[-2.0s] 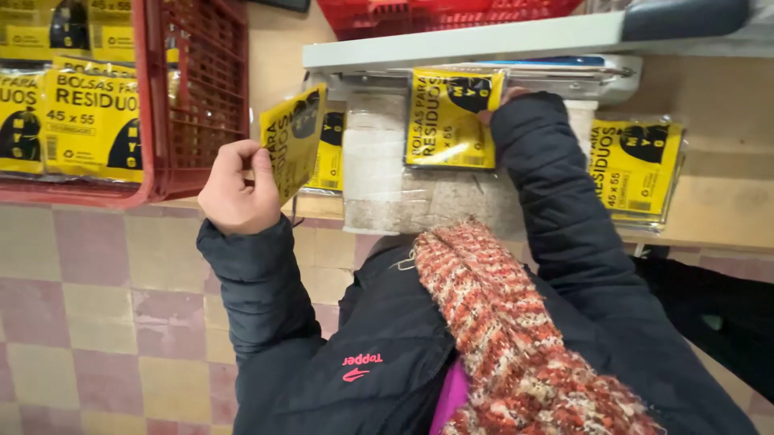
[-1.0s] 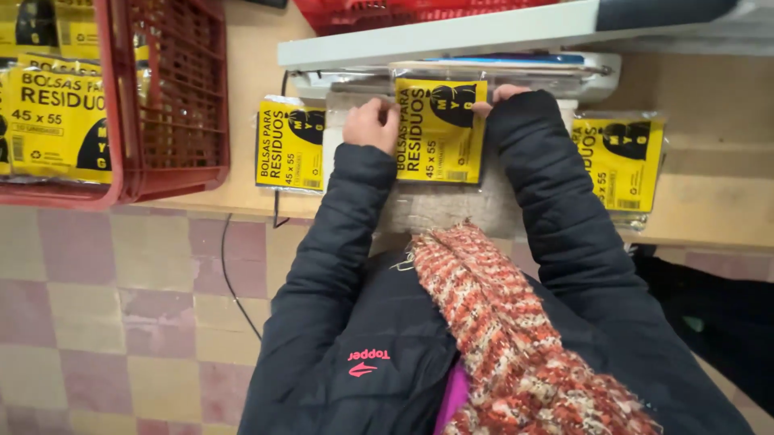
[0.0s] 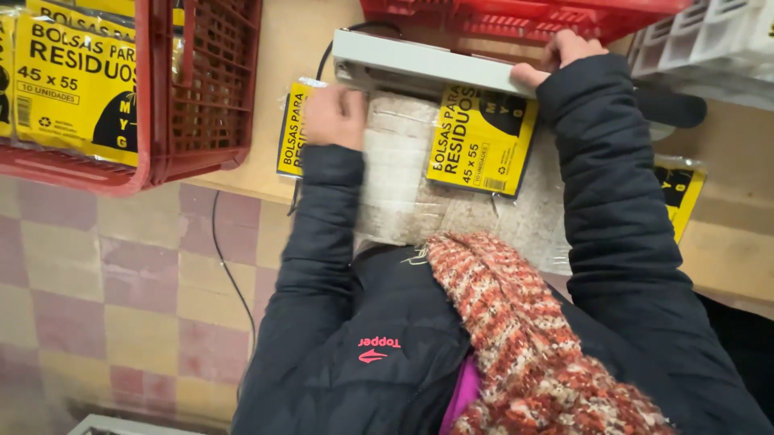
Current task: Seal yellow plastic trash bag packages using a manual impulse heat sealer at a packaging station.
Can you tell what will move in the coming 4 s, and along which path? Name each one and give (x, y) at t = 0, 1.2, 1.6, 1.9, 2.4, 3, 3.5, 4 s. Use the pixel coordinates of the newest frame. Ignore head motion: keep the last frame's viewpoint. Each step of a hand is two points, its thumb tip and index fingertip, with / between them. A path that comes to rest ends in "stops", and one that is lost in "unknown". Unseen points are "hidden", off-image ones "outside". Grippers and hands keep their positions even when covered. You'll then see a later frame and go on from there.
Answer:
grey heat sealer lever arm: (520, 79) (623, 69) (623, 69) (623, 69) (623, 69) (587, 73) (528, 74) (550, 92)
yellow trash bag package: (481, 139) (481, 139) (506, 133) (639, 181) (708, 198) stops
yellow trash bag package: (302, 128) (318, 142) (370, 142) (421, 159) (474, 149) (478, 136) (489, 137) (512, 150)
yellow trash bag package: (77, 91) (77, 91) (77, 91) (77, 91) (77, 91) (77, 91) (77, 91) (147, 81)
left hand: (357, 92)/(349, 94) (282, 138)/(275, 128) (327, 141)/(323, 134) (383, 157)/(379, 151) (437, 127)/(430, 129) (437, 107)/(427, 108) (438, 114)/(430, 112) (113, 41)/(76, 34)
right hand: (517, 75)/(556, 63) (528, 140)/(532, 130) (558, 142)/(585, 118) (654, 190)/(673, 192) (520, 133)/(521, 126) (571, 79)/(584, 85) (532, 60)/(562, 50) (558, 83)/(593, 84)

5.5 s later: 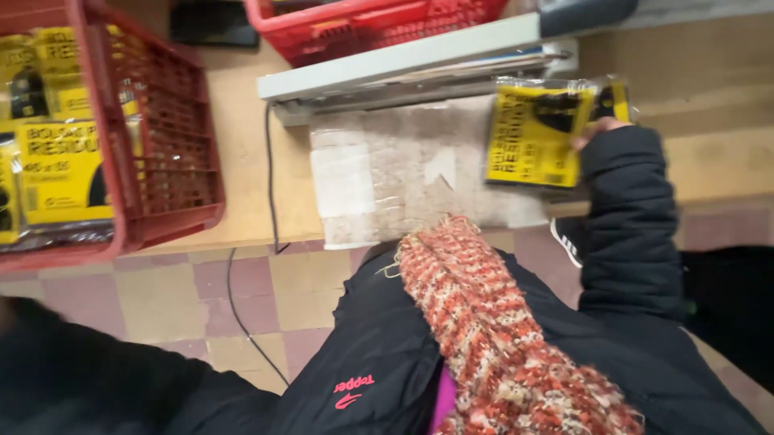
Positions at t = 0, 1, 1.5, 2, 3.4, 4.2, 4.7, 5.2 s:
grey heat sealer lever arm: (453, 46) (453, 46) (446, 45) (422, 80) (486, 104) stops
yellow trash bag package: (538, 133) (590, 125) (590, 125) (590, 125) (590, 125) hidden hidden hidden
yellow trash bag package: hidden (408, 128) (402, 127) (402, 138) (427, 140) (636, 123) (658, 206) (658, 206)
left hand: (160, 291)/(144, 268) (363, 113)/(354, 117) (359, 110)/(351, 114) (377, 145)/(360, 149) (398, 150)/(388, 149) (549, 193)/(555, 166) (533, 216)/(517, 180) (93, 122)/(62, 128)
right hand: (569, 143)/(589, 138) (438, 108)/(465, 101) (412, 23)/(436, 14) (422, 70)/(456, 59) (458, 113)/(473, 95) (585, 136)/(616, 116) (572, 148)/(597, 131) (527, 195)/(518, 176)

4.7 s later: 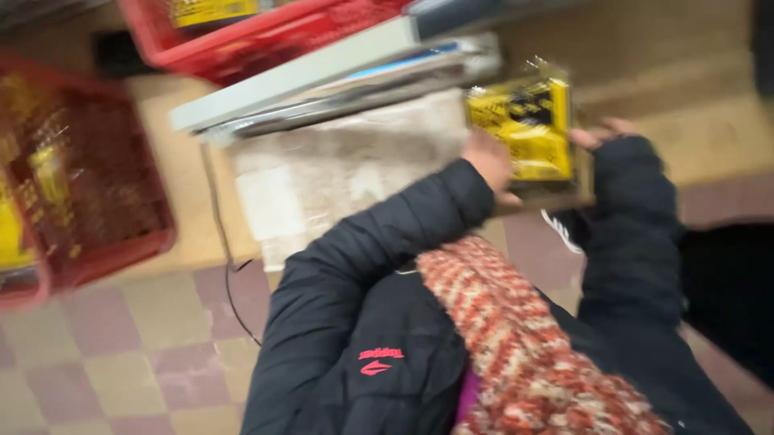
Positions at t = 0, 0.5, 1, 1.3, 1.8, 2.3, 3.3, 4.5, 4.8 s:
bunch of yellow trash bag packages: (57, 161) (57, 161) (169, 184) (177, 187) (185, 195) (180, 183) (357, 143) (342, 167) (342, 167)
bunch of yellow trash bag packages: (9, 183) (9, 183) (9, 183) (9, 183) (9, 183) (9, 183) (9, 183) (124, 142) (139, 122)
left hand: (518, 203)/(504, 167) (113, 110)/(90, 116) (214, 106)/(206, 85) (225, 108)/(225, 82) (229, 172)/(247, 144) (219, 175)/(233, 134) (356, 126)/(308, 101) (106, 130)/(83, 145) (114, 113)/(112, 133)
right hand: (576, 135)/(607, 119) (505, 180)/(495, 162) (422, 167)/(417, 156) (309, 202)/(297, 192) (245, 228)/(230, 222) (261, 227)/(244, 219) (386, 152)/(383, 147) (166, 142)/(176, 123) (173, 118)/(176, 120)

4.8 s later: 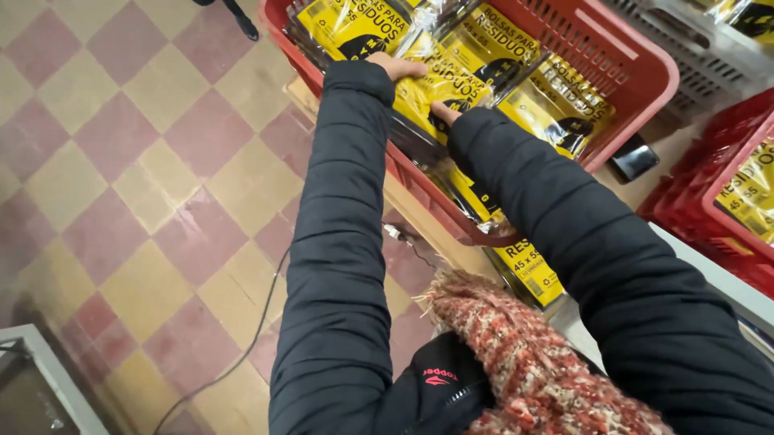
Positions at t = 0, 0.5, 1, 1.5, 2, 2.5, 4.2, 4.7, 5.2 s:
grey heat sealer lever arm: (738, 294) (738, 294) (738, 294) (738, 294) (738, 294) (738, 294) (713, 241) (690, 241) (692, 242)
bunch of yellow trash bag packages: (435, 97) (532, 122) (546, 226) (564, 237) (543, 193) stops
yellow trash bag package: hidden hidden hidden hidden (536, 199) (565, 230) (593, 257) (613, 265) (613, 265)
left hand: (419, 70)/(389, 72) (498, 102)/(487, 87) (512, 259)/(504, 266) (533, 290)/(532, 256) (512, 180)/(502, 146) (521, 188)/(523, 169) (576, 204)/(568, 199) (519, 190)/(516, 186) (436, 156)/(417, 143)
right hand: (433, 103)/(426, 103) (671, 159)/(653, 145) (573, 231)/(583, 206) (573, 230)/(580, 232) (568, 200)/(572, 199) (589, 241)/(602, 243) (671, 202)/(683, 214) (648, 229)/(674, 223) (653, 235)/(679, 244)

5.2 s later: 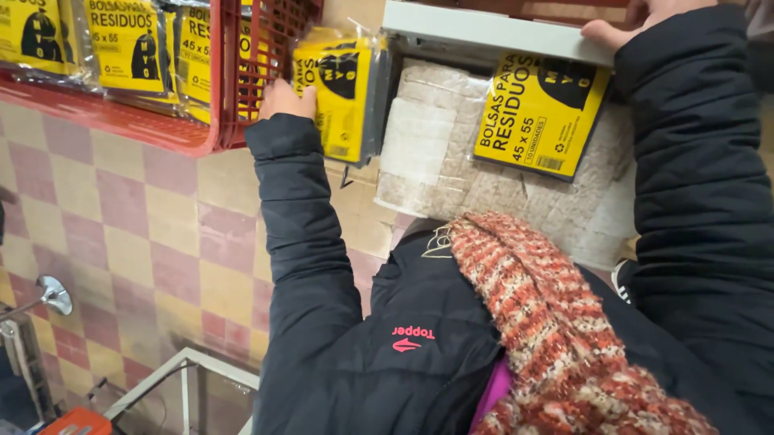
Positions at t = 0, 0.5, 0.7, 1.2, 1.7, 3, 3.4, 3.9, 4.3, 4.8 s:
grey heat sealer lever arm: (593, 45) (633, 56) (720, 49) (720, 49) (720, 49) (626, 49) (615, 47) (652, 60) (751, 55) (751, 55)
yellow trash bag package: (541, 116) (541, 116) (541, 116) (610, 123) outside stops
yellow trash bag package: (329, 99) (357, 89) (357, 87) (442, 113) (540, 161) (558, 119) (558, 119) (558, 119) (558, 119) (612, 122)
yellow trash bag package: hidden hidden hidden hidden hidden hidden (333, 95) (490, 150) (492, 146) (471, 146)
left hand: (312, 88)/(286, 85) (312, 78)/(304, 68) (312, 76)/(309, 68) (371, 130)/(368, 122) (476, 137)/(478, 131) (368, 103)/(352, 100) (365, 126)/(354, 118) (493, 154)/(475, 141) (474, 124)/(448, 106) (448, 124)/(447, 107)
right hand: (598, 31)/(638, 21) (609, 12)/(639, 14) (599, 68)/(626, 71) (643, 128)/(666, 131) (653, 155)/(672, 121) (586, 15)/(617, 17) (590, 31)/(632, 27) (594, 24)/(640, 28) (622, 62)/(645, 62) (639, 134)/(665, 119)

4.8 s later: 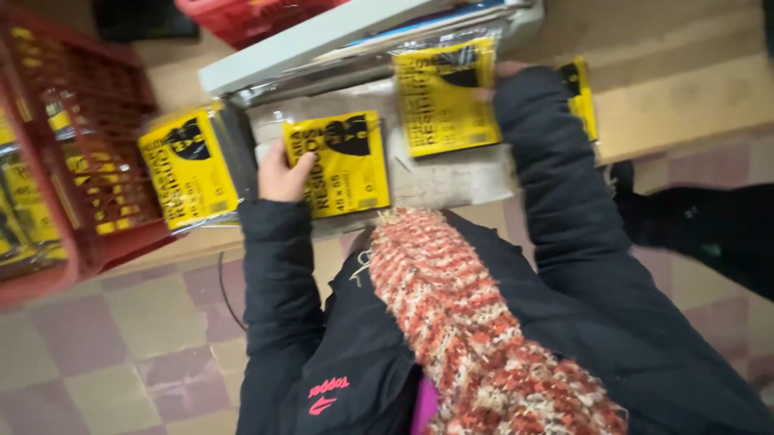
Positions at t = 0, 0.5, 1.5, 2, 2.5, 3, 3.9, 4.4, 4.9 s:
grey heat sealer lever arm: (381, 14) (381, 14) (374, 48) (363, 68) (389, 54) (371, 36) (371, 36) (371, 36) (387, 26)
yellow trash bag package: (447, 97) (563, 121) (563, 121) (563, 121) (563, 121) (563, 121) (563, 121) (563, 121) hidden
yellow trash bag package: (339, 164) (374, 153) (382, 122) (395, 114) (395, 114) (395, 114) (528, 114) (431, 134) (431, 134)
yellow trash bag package: hidden hidden hidden (191, 178) (335, 170) (348, 162) (360, 169) (374, 116) (375, 110)
left hand: (310, 153)/(303, 138) (338, 152)/(332, 138) (321, 107)/(308, 112) (240, 193)/(227, 192) (348, 170)/(327, 165) (323, 155)/(289, 149) (323, 157)/(318, 152) (321, 104)/(315, 105) (328, 107)/(312, 110)
right hand: (481, 97)/(497, 77) (476, 121)/(477, 90) (375, 24)/(397, 20) (397, 33)/(416, 25) (391, 28)/(420, 24) (425, 73)/(439, 67) (516, 109)/(539, 86) (407, 84)/(423, 81) (366, 12)/(381, 2)

